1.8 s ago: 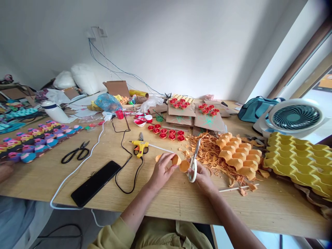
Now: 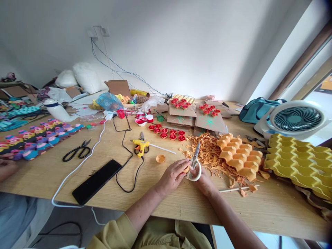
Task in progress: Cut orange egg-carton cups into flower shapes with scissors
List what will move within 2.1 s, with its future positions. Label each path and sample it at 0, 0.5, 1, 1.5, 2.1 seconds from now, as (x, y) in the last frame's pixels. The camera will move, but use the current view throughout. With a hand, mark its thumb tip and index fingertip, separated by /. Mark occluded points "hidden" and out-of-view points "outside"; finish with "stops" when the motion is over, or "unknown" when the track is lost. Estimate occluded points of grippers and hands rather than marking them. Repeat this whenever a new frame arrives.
left hand: (186, 174)/(192, 162) (186, 176)/(189, 160) (184, 171)/(183, 159) stops

